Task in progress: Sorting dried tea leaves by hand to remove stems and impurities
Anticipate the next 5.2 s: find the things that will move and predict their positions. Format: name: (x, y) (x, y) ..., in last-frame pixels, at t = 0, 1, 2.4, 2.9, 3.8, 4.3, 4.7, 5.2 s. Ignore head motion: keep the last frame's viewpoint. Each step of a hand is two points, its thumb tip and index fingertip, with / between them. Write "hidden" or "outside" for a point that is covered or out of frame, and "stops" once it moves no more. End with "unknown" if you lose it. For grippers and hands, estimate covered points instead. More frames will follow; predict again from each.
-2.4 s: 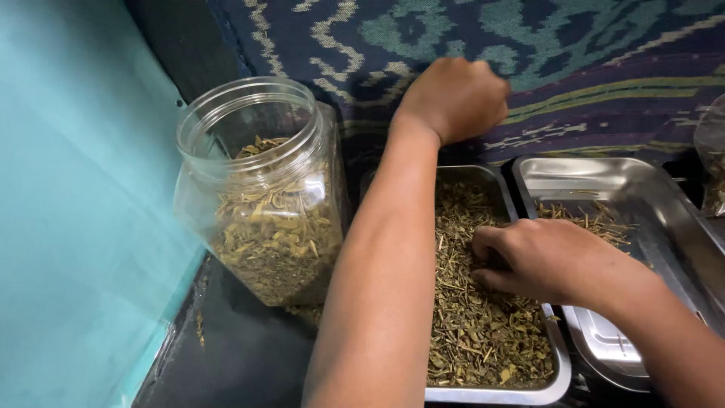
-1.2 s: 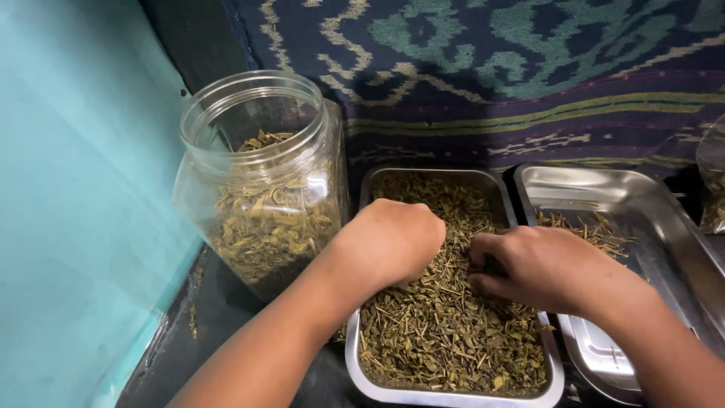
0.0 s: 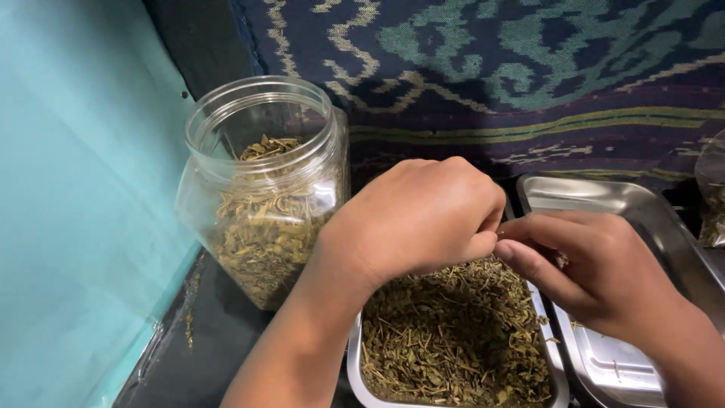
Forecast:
thin dried tea stem: (500, 235) (509, 222) hidden hidden hidden hidden hidden hidden
left hand: (486, 238)/(465, 247) (501, 226)/(482, 223) (511, 242)/(486, 225) (515, 249)/(484, 230) (508, 251)/(497, 226) (497, 248)/(470, 230) (476, 245)/(449, 240) (454, 226)/(441, 240)
right hand: (505, 254)/(499, 248) (515, 229)/(514, 225) (501, 296)/(555, 299) (497, 276)/(520, 272) (472, 329)/(462, 291) (489, 278)/(503, 272) (499, 259)/(495, 234) (496, 265)/(486, 225)

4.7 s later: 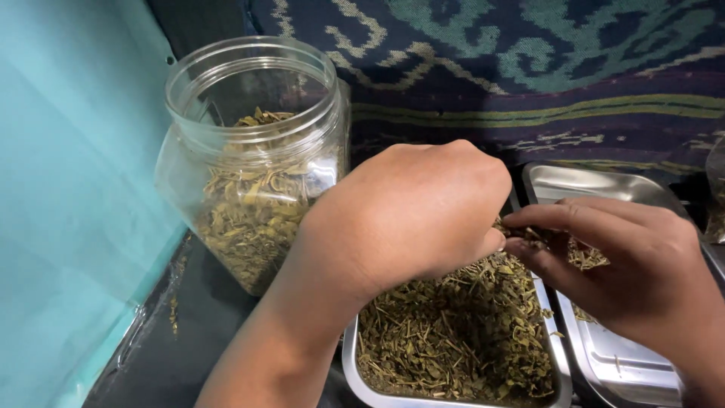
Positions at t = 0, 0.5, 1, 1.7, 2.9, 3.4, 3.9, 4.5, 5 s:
left hand: (491, 235)/(460, 229) (467, 214)/(452, 230) (484, 222)/(453, 225) (495, 227)/(479, 234) (474, 202)/(472, 230) (478, 203)/(483, 230) (467, 210)/(474, 228) (509, 209)/(493, 197) (332, 29)/(291, 45)
right hand: (513, 252)/(510, 224) (510, 258)/(502, 215) (514, 257)/(502, 225) (526, 243)/(501, 244) (526, 226)/(512, 243) (524, 223)/(520, 250) (515, 234)/(514, 237) (454, 308)/(466, 299) (447, 308)/(469, 291)

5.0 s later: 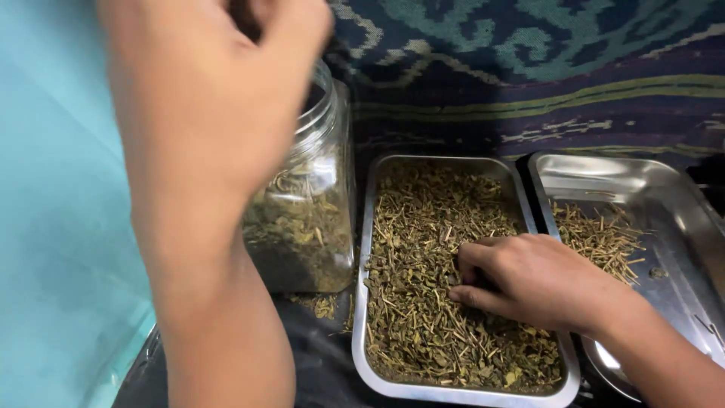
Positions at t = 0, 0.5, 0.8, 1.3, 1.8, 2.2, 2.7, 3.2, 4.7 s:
left hand: (321, 37)/(284, 55) (355, 16)/(312, 49) (451, 72)/(422, 92) (567, 114)/(532, 133) (425, 252)/(419, 261) (445, 258)/(438, 267) (450, 254)/(444, 242) (456, 275)/(450, 248) (482, 275)/(458, 262)
right hand: (453, 297)/(475, 281) (453, 296)/(477, 281) (454, 294)/(474, 280) (453, 297)/(477, 279) (454, 296)/(472, 281) (453, 296)/(470, 273) (454, 287)/(467, 268) (453, 283)/(471, 277) (467, 288)/(496, 284)

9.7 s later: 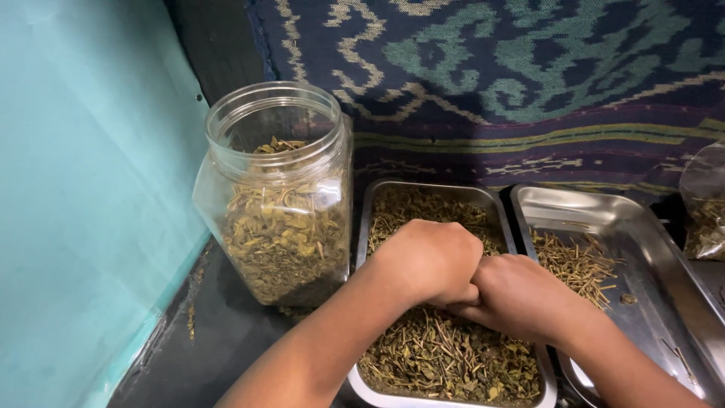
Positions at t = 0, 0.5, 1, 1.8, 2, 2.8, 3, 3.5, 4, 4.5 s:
left hand: (469, 290)/(453, 276) (470, 292)/(451, 280) (468, 290)/(454, 275) (467, 290)/(453, 276) (467, 292)/(452, 277) (475, 297)/(453, 274) (477, 297)/(449, 272) (480, 296)/(450, 274) (483, 297)/(451, 274) (472, 289)/(442, 278)
right hand: (460, 311)/(475, 301) (463, 311)/(476, 304) (458, 310)/(472, 303) (459, 311)/(472, 301) (461, 311)/(473, 303) (452, 308)/(469, 300) (448, 307)/(474, 303) (450, 305)/(471, 298) (455, 304)/(471, 297) (451, 297)/(489, 303)

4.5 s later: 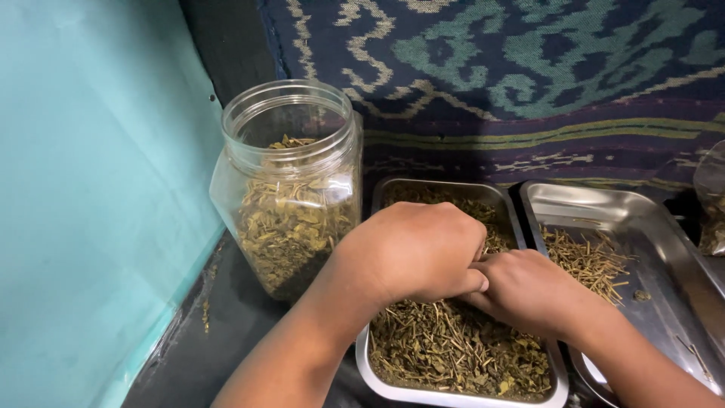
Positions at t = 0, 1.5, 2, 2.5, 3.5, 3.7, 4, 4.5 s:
yellow-green dried tea sprig: hidden hidden (494, 244) (493, 240) (507, 232) (512, 228) (523, 239) (544, 232)
left hand: (481, 283)/(450, 274) (488, 252)/(460, 256) (489, 249)/(448, 262) (489, 243)/(441, 252) (498, 244)/(473, 241) (500, 235)/(462, 239) (514, 249)/(485, 246) (540, 242)/(469, 256)
right hand: (460, 293)/(497, 300) (493, 244)/(517, 285) (501, 251)/(502, 284) (507, 247)/(492, 244) (507, 241)/(502, 237) (519, 238)/(515, 232) (530, 246)/(526, 243) (551, 246)/(549, 239)

